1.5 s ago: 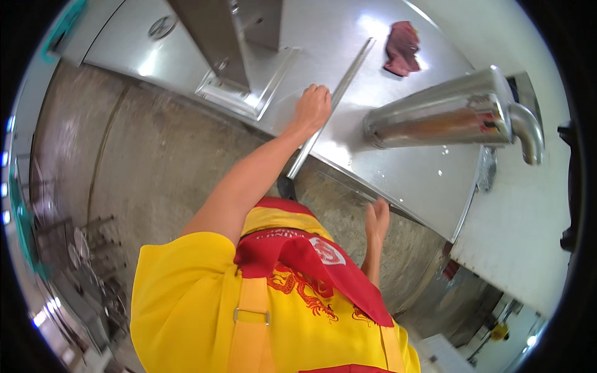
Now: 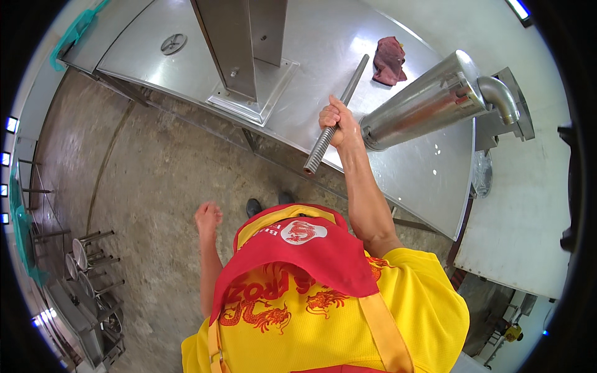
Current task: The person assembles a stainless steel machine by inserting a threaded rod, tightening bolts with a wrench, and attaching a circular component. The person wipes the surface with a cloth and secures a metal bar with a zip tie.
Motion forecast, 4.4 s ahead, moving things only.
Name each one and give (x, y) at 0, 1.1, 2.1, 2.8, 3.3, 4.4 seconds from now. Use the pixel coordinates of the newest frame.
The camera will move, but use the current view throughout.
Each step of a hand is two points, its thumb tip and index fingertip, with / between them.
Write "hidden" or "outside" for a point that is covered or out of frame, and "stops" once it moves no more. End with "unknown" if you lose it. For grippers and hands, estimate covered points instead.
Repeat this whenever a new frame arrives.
left hand: (213, 203)/(216, 203) (82, 44)/(91, 29) unknown

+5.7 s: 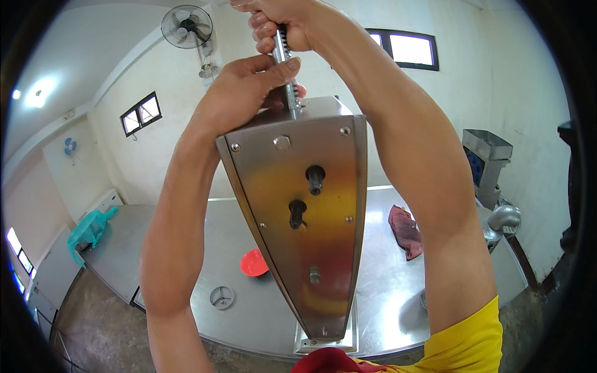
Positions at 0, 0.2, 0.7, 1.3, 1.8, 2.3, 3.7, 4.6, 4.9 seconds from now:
long toothed steel rod: (282, 47) (280, 53) (292, 47) (282, 15) (327, 84) stops
metal crank handle with black grip: hidden hidden hidden (287, 260) (287, 260) (287, 260) (292, 260) (257, 316) (246, 326)
left hand: (299, 66)/(291, 79) (299, 66)/(290, 83) (311, 65)/(303, 81) (213, 116)/(220, 136) (252, 220)/(256, 227) (261, 335)/(261, 338) (313, 271)/(314, 266) (273, 310)/(281, 311) (272, 331)/(276, 341)
right hand: (236, 4)/(242, 13) (239, 1)/(246, 11) (248, 1)/(264, 8) (267, 21)/(287, 38) (308, 23)/(327, 40) (536, 244)/(532, 218) outside (285, 328)/(295, 308) (285, 328)/(296, 317)

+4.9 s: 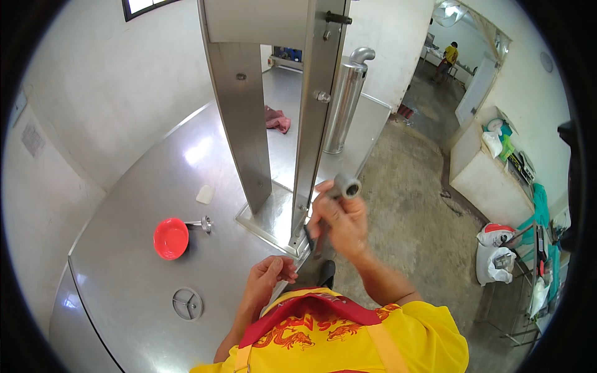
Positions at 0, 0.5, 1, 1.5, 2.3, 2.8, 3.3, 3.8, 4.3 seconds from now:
metal crank handle with black grip: (326, 216) (410, 35) (392, 16) (385, 7) (384, 35) (375, 26) (359, 72) (376, 88) (366, 83)
left hand: (280, 259)/(291, 262) (250, 177)/(259, 169) (288, 144)/(290, 132) (312, 140)/(308, 115) (311, 138)/(308, 118) (312, 139)/(308, 116) (316, 141)/(311, 113) (315, 146)/(310, 117) (293, 105)/(272, 74)
right hand: (324, 199)/(316, 184) (411, 31)/(403, 23) (378, 18)/outside (377, 9)/outside (377, 36)/(381, 14) (363, 29)/(357, 7) (354, 59)/(368, 30) (372, 151)/(367, 128) (359, 145)/(358, 133)

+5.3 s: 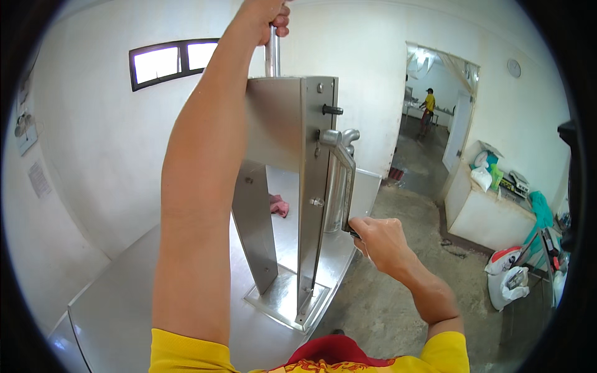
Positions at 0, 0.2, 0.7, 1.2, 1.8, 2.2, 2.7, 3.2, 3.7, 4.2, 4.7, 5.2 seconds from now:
long toothed steel rod: (272, 39) (281, 41) hidden hidden hidden (277, 59) hidden hidden hidden hidden (280, 51) (284, 48)
metal crank handle with black grip: (349, 186) (353, 182) (367, 131) (363, 148) (358, 171) (376, 159) (386, 116) (385, 118) (366, 107) (364, 142) (354, 166) (342, 125)
left hand: outside/(284, 2) outside/(287, 0) outside outside outside outside/(291, 1) outside outside outside outside outside outside
right hand: (359, 238)/(358, 226) (352, 234)/(353, 226) (381, 138)/(383, 130) unknown

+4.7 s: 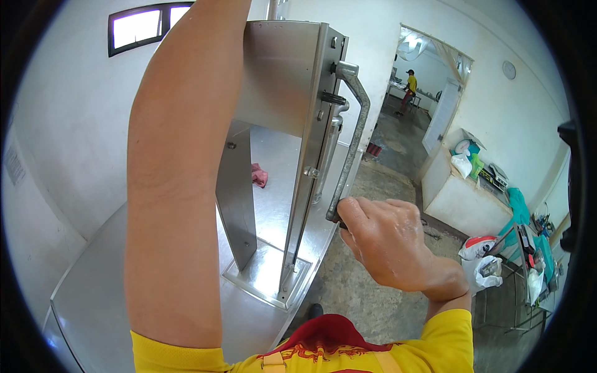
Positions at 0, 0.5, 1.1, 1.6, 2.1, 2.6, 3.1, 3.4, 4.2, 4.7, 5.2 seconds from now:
long toothed steel rod: (278, 8) (283, 5) (274, 5) (287, 4) hidden hidden hidden (288, 7) (282, 14) (281, 9) (292, 4)
metal crank handle with black grip: (357, 138) (381, 81) (365, 96) (393, 72) (405, 130) (346, 179) (410, 56) (378, 86) (377, 68) (373, 135) (352, 161)
right hand: (362, 233)/(355, 222) (420, 112)/(416, 74) (400, 121)/(406, 94) (412, 83)/(409, 36) (441, 164)/(446, 128) (369, 245)/(346, 232) (451, 22)/(449, 0) (385, 79)/(385, 70) (385, 48)/(383, 40) (444, 148)/(451, 124) (338, 211)/(340, 200)

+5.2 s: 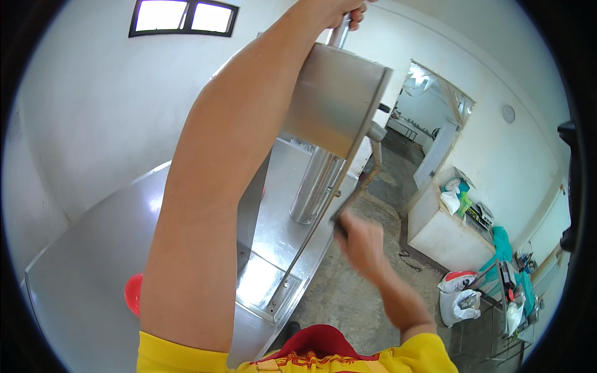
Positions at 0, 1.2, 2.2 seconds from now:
long toothed steel rod: (341, 28) hidden (359, 17)
metal crank handle with black grip: (366, 182) (404, 93) (394, 132)
right hand: (347, 227)/(350, 216) (411, 75)/(412, 69) (374, 158)/(375, 152)

